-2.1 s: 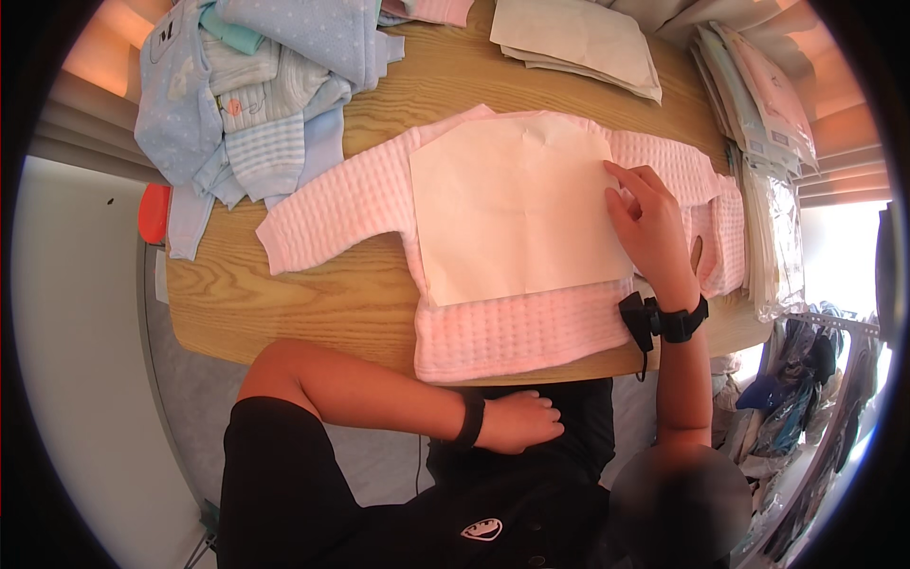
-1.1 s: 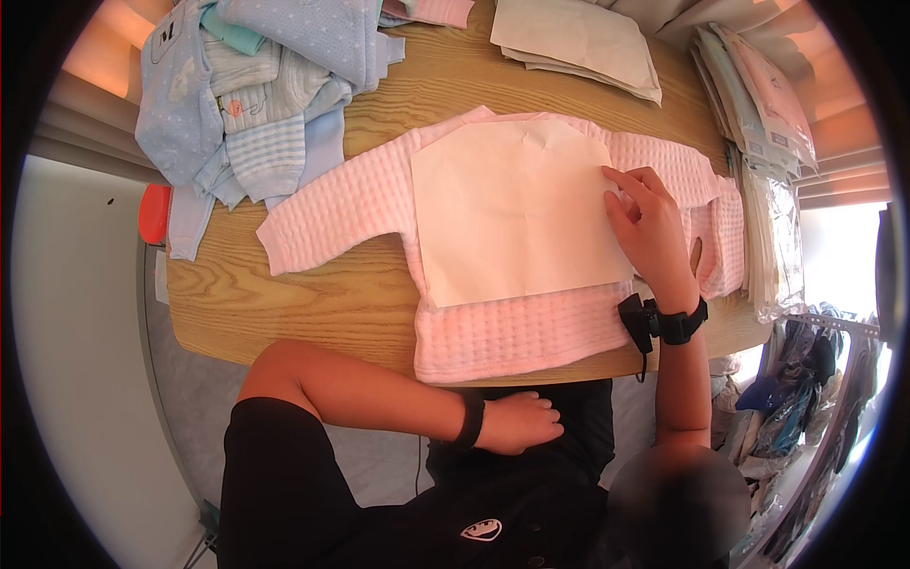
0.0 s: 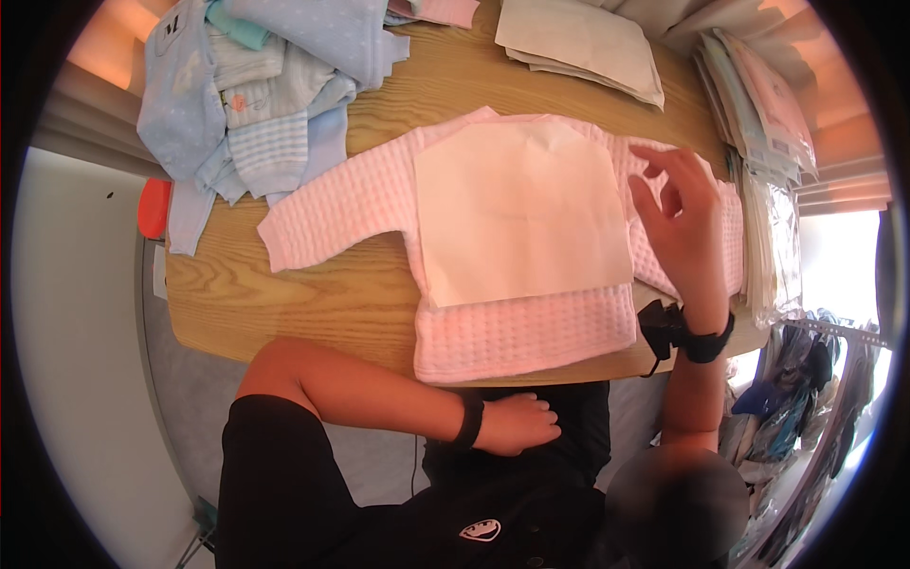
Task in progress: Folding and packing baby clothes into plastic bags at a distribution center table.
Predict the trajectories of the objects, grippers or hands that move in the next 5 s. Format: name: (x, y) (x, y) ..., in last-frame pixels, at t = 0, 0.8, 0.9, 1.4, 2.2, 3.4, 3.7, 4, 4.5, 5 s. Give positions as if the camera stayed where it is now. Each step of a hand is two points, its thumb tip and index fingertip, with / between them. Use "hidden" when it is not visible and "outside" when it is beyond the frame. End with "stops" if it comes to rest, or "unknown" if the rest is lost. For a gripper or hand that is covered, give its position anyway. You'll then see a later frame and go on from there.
white paper insert sheet: (520, 212) (501, 220) (501, 218) (503, 216) (504, 218) (501, 215) (501, 218) (503, 222) (506, 218) (496, 220)
left hand: (529, 436)/(539, 433) (522, 443)/(539, 437) (522, 444)/(539, 437) (525, 443)/(539, 437) (524, 443)/(539, 437) (524, 443)/(538, 437) (525, 442)/(538, 436) (526, 443)/(538, 437) (531, 442)/(538, 436) (589, 457)/(610, 455)
right hand: (644, 186)/(640, 154) (531, 129)/(527, 118) (533, 128)/(528, 117) (538, 122)/(531, 105) (545, 116)/(535, 94) (547, 122)/(535, 89) (538, 128)/(534, 109) (538, 130)/(528, 115) (541, 118)/(550, 105) (536, 123)/(533, 110)

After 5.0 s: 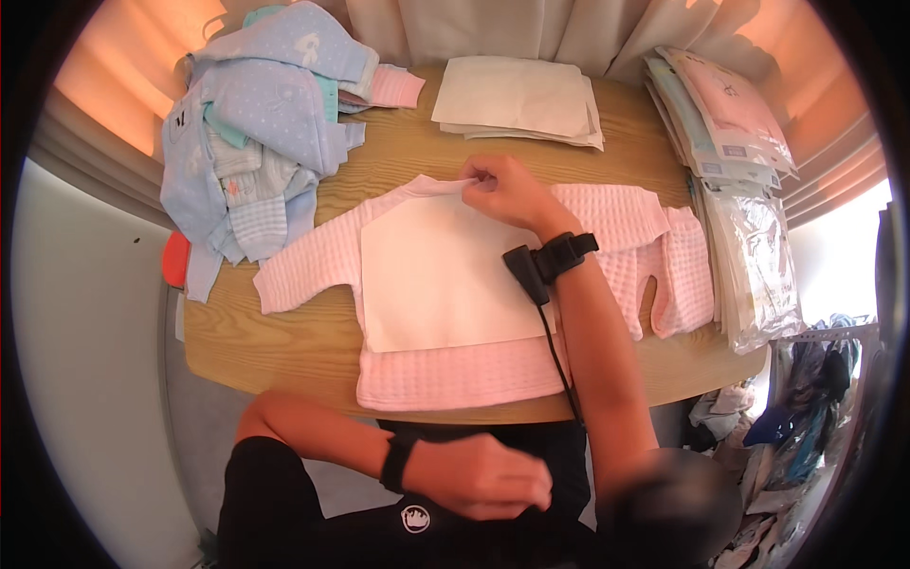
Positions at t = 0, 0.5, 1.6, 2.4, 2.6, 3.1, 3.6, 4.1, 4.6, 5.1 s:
pink knit baby top: (455, 292) (459, 305) (459, 276) (467, 277) (470, 275) (471, 269) stops
white paper insert sheet: (449, 275) (455, 298) (456, 280) (467, 270) (470, 257) (469, 227) (478, 262) (462, 257) (464, 258) (467, 263)
left hand: (524, 492)/(543, 492) (431, 206)/(420, 197) (401, 161)/(390, 156) (444, 230)/(433, 187) (483, 338)/(501, 258) (485, 296)/(505, 249) (451, 282)/(468, 244) (362, 225)/(343, 198) (306, 166)/(375, 116) (436, 235)/(438, 176)
right hand: (479, 183)/(478, 171) (479, 226)/(496, 223) (509, 132)/(516, 132) (582, 233)/(581, 250) (602, 220)/(598, 195) (577, 221)/(593, 165) (536, 284)/(515, 243) (529, 290)/(514, 258) (528, 285)/(516, 254) (527, 286)/(523, 241)

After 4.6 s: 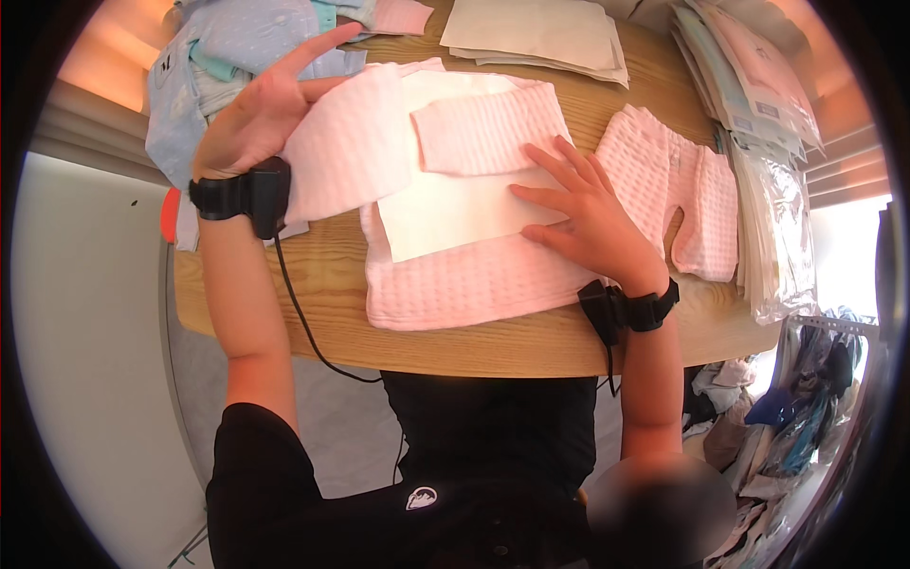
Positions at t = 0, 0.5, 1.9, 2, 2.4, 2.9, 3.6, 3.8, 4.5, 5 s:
pink knit baby top: (472, 199) (474, 203) (481, 194) (485, 181) (484, 155) (465, 125) (476, 117) (480, 119) (468, 108) (434, 160)
white paper insert sheet: (469, 196) (472, 201) (481, 191) (485, 184) (488, 158) (434, 147) hidden hidden hidden hidden
left hand: (288, 83)/(372, 38) (439, 169)/(441, 108) (429, 104)/(426, 87) (430, 100)/(435, 91) (426, 96)/(428, 77) (418, 90)/(419, 74) (430, 104)/(437, 89) (438, 114)/(445, 90) (425, 148)/(423, 107) (379, 209)/(377, 179)
right hand: (540, 227)/(527, 193) (539, 228)/(535, 177) (569, 184)/(590, 137) (574, 172)/(587, 133) (577, 170)/(577, 150) (610, 151)/(572, 128) (558, 201)/(549, 124) (528, 229)/(527, 138) (549, 213)/(542, 152) (743, 252)/(757, 232)

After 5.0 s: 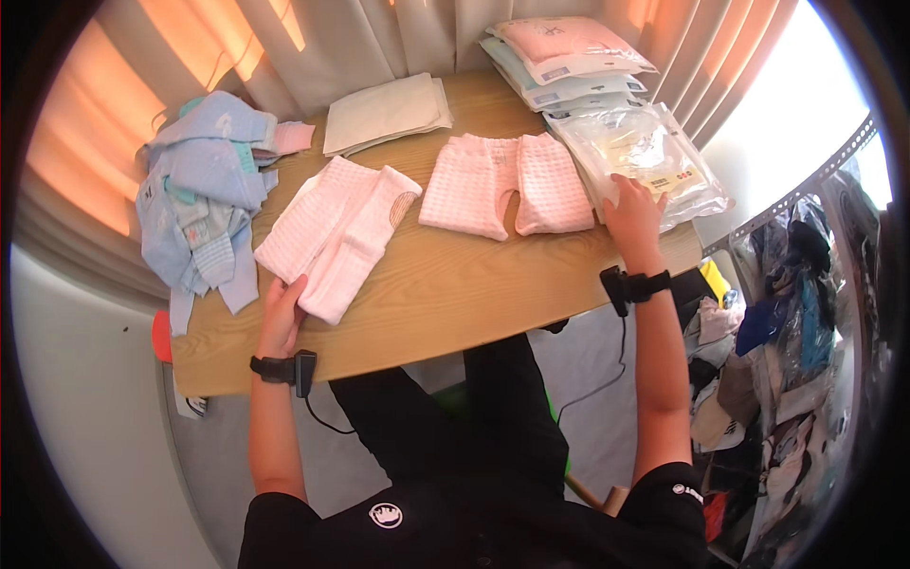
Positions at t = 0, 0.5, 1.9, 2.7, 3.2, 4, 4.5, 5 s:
pink knit baby top: (337, 235) (339, 247) (328, 249) (362, 294) (372, 335) (463, 302) (499, 271) (493, 266)
clear plastic bag with yellow label: (643, 156) (562, 191) (241, 138) (313, 118) (326, 137) (378, 179) (387, 186) (393, 183)
left hand: (308, 277)/(305, 259) (308, 325)/(305, 296) (228, 146)/(225, 122) (288, 170)/(259, 108) (306, 183)/(289, 121) (386, 251)/(402, 212) (391, 274)/(411, 250) (392, 272)/(401, 255)
right hand: (614, 201)/(621, 177) (587, 284)/(582, 267) (370, 281)/(346, 241) (371, 259)/(361, 223) (420, 305)/(412, 275) (525, 324)/(525, 302) (541, 292)/(544, 272) (533, 285)/(539, 265)

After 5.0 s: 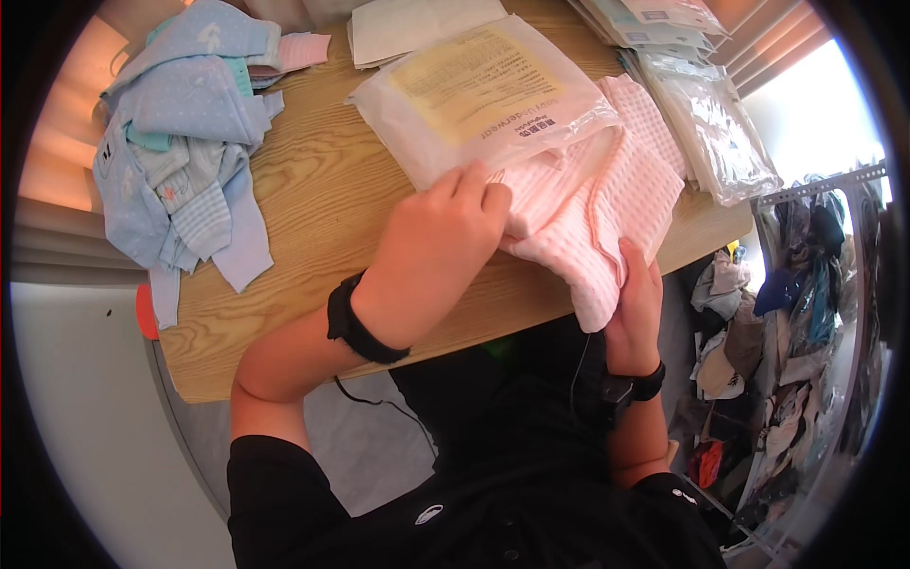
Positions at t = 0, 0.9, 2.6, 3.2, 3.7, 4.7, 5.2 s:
pink knit baby top: (586, 213) (560, 198) (571, 214) (579, 192) (592, 183) (448, 201) (364, 223)
clear plastic bag with yellow label: (481, 100) (511, 69) (520, 70) (493, 86) (498, 92) (458, 166) (356, 196)
pink knit baby pants: (648, 119) (648, 119) (648, 119) (648, 119) (648, 119) (648, 119) (595, 157)
left hand: (476, 221)/(490, 199) (438, 161)/(438, 119) (462, 149)/(460, 125) (470, 217)/(486, 143) (471, 240)/(483, 162) (416, 180)/(427, 120) (326, 241)/(333, 197)
right hand: (625, 238)/(622, 213) (608, 231)/(601, 208) (585, 249)/(582, 222) (596, 221)/(582, 196) (540, 243)/(552, 204) (632, 293)/(626, 231) (617, 228)/(619, 189)

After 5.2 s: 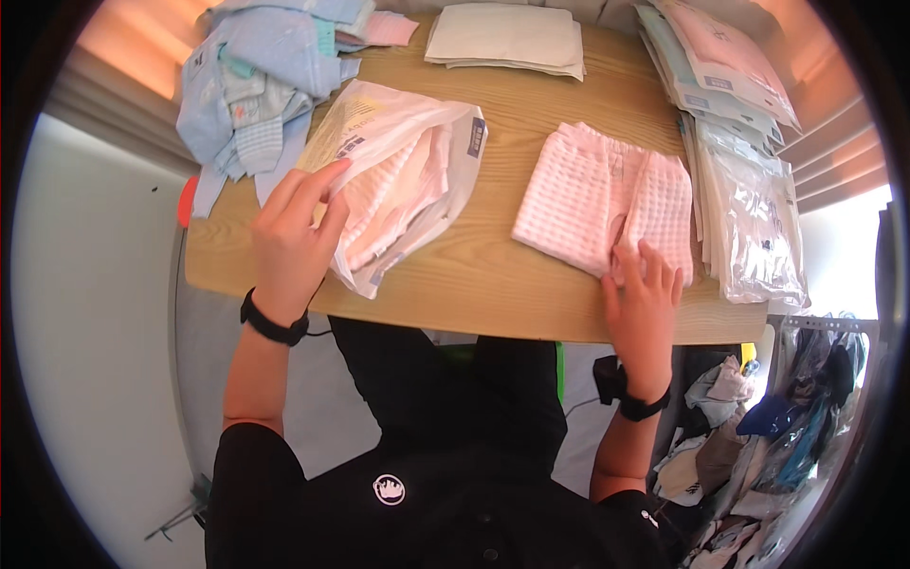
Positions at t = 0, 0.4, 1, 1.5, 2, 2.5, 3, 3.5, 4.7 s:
pink knit baby top: (387, 192) (362, 203) stops
clear plastic bag with yellow label: (387, 168) (362, 197) stops
pink knit baby pants: (607, 202) (545, 281) (552, 311) (558, 297) (555, 285) (560, 313) (533, 314) (510, 331) (510, 360)
left hand: (336, 191)/(350, 159) (468, 291)/(445, 242) (517, 359)/(534, 336) (527, 261)/(515, 226) (523, 285)/(486, 238) (528, 306)/(526, 275) (493, 294)/(497, 262) (466, 282)/(467, 246) (389, 231)/(386, 188)
right hand: (613, 280)/(628, 243) (595, 296)/(641, 256) (603, 323)/(622, 285) (611, 322)/(631, 289) (599, 272)/(637, 244) (620, 284)/(624, 258) (617, 305)/(616, 270) (583, 366)/(556, 308) (545, 371)/(522, 322)

